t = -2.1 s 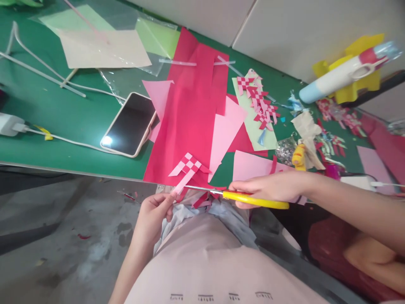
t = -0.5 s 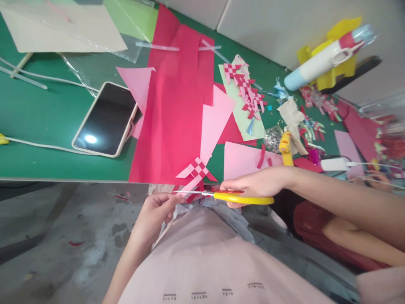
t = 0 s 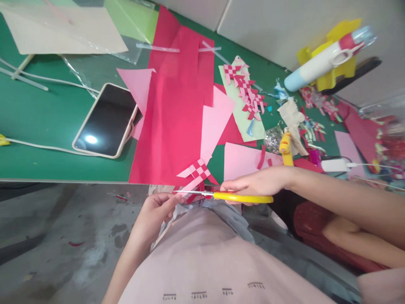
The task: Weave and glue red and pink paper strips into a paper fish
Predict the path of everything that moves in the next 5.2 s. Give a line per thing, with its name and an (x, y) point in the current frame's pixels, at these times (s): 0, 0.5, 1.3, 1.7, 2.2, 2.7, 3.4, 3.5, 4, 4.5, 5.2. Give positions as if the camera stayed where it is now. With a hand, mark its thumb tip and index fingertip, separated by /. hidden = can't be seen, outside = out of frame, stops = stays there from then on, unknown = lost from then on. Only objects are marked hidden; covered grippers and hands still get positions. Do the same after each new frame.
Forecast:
yellow and red scissors: (225, 196) (224, 197) (223, 199) (224, 195) (228, 200) (240, 212) (262, 229) (265, 230) (249, 216) (239, 211) (246, 213)
woven red and pink paper fish: (198, 172) (198, 172) (198, 174) (205, 174) (205, 174) (206, 173) (209, 173) (208, 171) (187, 194) (187, 195) (192, 209)
pink paper strip offcut: hidden hidden hidden (164, 192) (160, 168) (156, 145) stops
left hand: (182, 195)/(183, 202) (182, 195)/(183, 203) (182, 196)/(182, 207) (162, 191)/(160, 192) (176, 153)/(180, 138) (204, 170)/(213, 159) (205, 171)/(202, 170) (204, 173)/(198, 169) (192, 196)/(184, 192) (195, 195)/(186, 189) (197, 196)/(193, 200)
right hand: (227, 202)/(227, 205) (227, 207)/(232, 207) (225, 204)/(231, 205) (228, 200)/(230, 201) (234, 207)/(236, 198) (247, 222)/(244, 212) (271, 246)/(260, 232) (272, 247)/(261, 235) (253, 221)/(243, 225) (246, 221)/(232, 220) (256, 223)/(236, 221)

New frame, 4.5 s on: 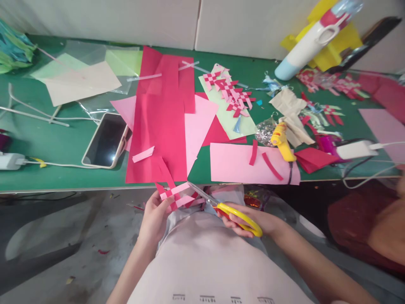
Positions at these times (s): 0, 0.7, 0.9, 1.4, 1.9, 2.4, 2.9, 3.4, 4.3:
yellow and red scissors: (225, 209) (229, 209) (225, 218) (227, 220) (227, 217) (227, 216) (226, 216) stops
woven red and pink paper fish: (171, 195) (173, 207) (178, 214) (190, 219) stops
left hand: (177, 194)/(172, 190) (176, 194)/(177, 199) (183, 201)/(182, 206) (195, 205)/(193, 212) (197, 203)/(194, 214) (198, 203)/(193, 214) (198, 204)/(195, 213) (198, 203)/(194, 213) (197, 205)/(191, 216)
right hand: (229, 217)/(221, 218) (234, 217)/(224, 219) (230, 232)/(218, 226) (233, 228)/(219, 230) (233, 224)/(221, 233) (233, 225)/(218, 228) (232, 223)/(220, 228) (230, 224)/(219, 227) (227, 228)/(221, 225)

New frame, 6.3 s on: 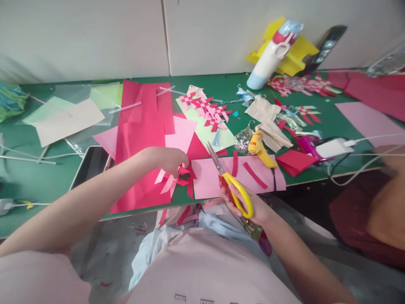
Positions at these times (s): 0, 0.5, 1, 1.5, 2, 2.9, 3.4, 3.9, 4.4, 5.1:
yellow and red scissors: (228, 179) (218, 167) (212, 160) (210, 160) (213, 160) stops
woven red and pink paper fish: (173, 176) (172, 172) (172, 172) (172, 172) (172, 172) (167, 158) (169, 173) (166, 176) (166, 180) (175, 184)
left hand: (178, 177)/(186, 172) (148, 176)/(157, 175) (151, 200)/(165, 192) (154, 199)/(165, 193) (166, 178)/(162, 164) (172, 162)/(172, 160) (177, 179)/(176, 177) (171, 185)/(171, 184) (171, 188)/(171, 190) (181, 194)/(179, 188)
right hand: (228, 183)/(221, 186) (220, 176)/(220, 166) (211, 165)/(215, 156) (212, 164)/(211, 159) (194, 184)/(185, 184) (179, 168)/(178, 168) (181, 178)/(190, 186) (199, 181)/(201, 181) (202, 220)/(204, 220) (208, 204)/(204, 185)

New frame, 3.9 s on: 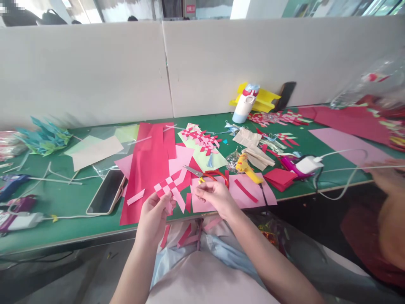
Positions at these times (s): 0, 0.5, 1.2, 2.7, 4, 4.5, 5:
woven red and pink paper fish: (168, 188) (168, 191) (176, 196) (181, 200) (178, 188) stops
yellow glue gun: (246, 167) (246, 167) (246, 167) (246, 167) (246, 167) (248, 162) (268, 163)
left hand: (172, 191)/(172, 193) (172, 194)/(172, 198) (179, 199)/(178, 197) (171, 199)/(171, 201) (222, 171)/(220, 174) (226, 167)/(224, 170) (233, 171)/(235, 168)
right hand: (193, 189)/(195, 191) (198, 226)/(199, 227) (201, 210)/(199, 197) (193, 193)/(194, 192) (247, 173)/(249, 161) (255, 172)/(253, 163) (273, 173)/(273, 164)

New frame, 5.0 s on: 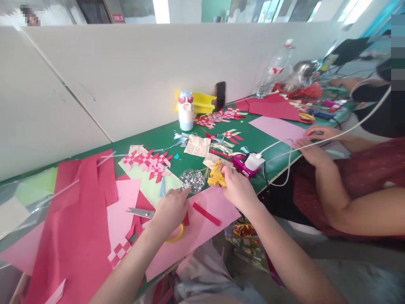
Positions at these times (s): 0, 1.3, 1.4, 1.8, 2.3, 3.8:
yellow glue gun: (218, 177) (211, 191) stops
left hand: (185, 199)/(189, 192) (180, 208)/(183, 215) (179, 208)/(182, 216) (178, 208)/(181, 216) (180, 202)/(184, 201) (145, 201)/(148, 200)
right hand: (226, 185)/(223, 175) (195, 181)/(196, 184) (195, 181)/(196, 185) (194, 177)/(196, 181) (190, 179)/(191, 183) (144, 198)/(150, 201)

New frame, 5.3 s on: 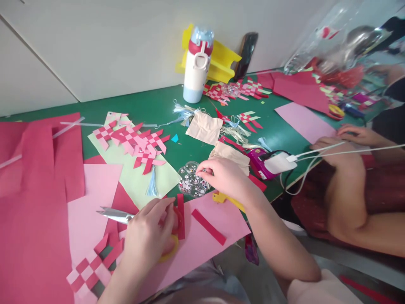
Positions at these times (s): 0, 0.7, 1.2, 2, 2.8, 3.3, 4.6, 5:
woven red and pink paper fish: (108, 134) (108, 134) (108, 134) (108, 134) (108, 134) (108, 134) (106, 128) (92, 81)
left hand: (168, 207)/(173, 201) (167, 210)/(173, 204) (155, 220)/(164, 213) (162, 236)/(173, 226) (105, 146)/(111, 140) (100, 136)/(103, 128) (93, 123)/(98, 122) (57, 72)/(83, 82)
right hand: (201, 172)/(200, 177) (213, 184)/(211, 192) (212, 183)/(208, 186) (209, 181)/(203, 178) (162, 158)/(153, 155) (167, 160)/(156, 158) (167, 162)/(156, 160) (160, 151)/(150, 131)

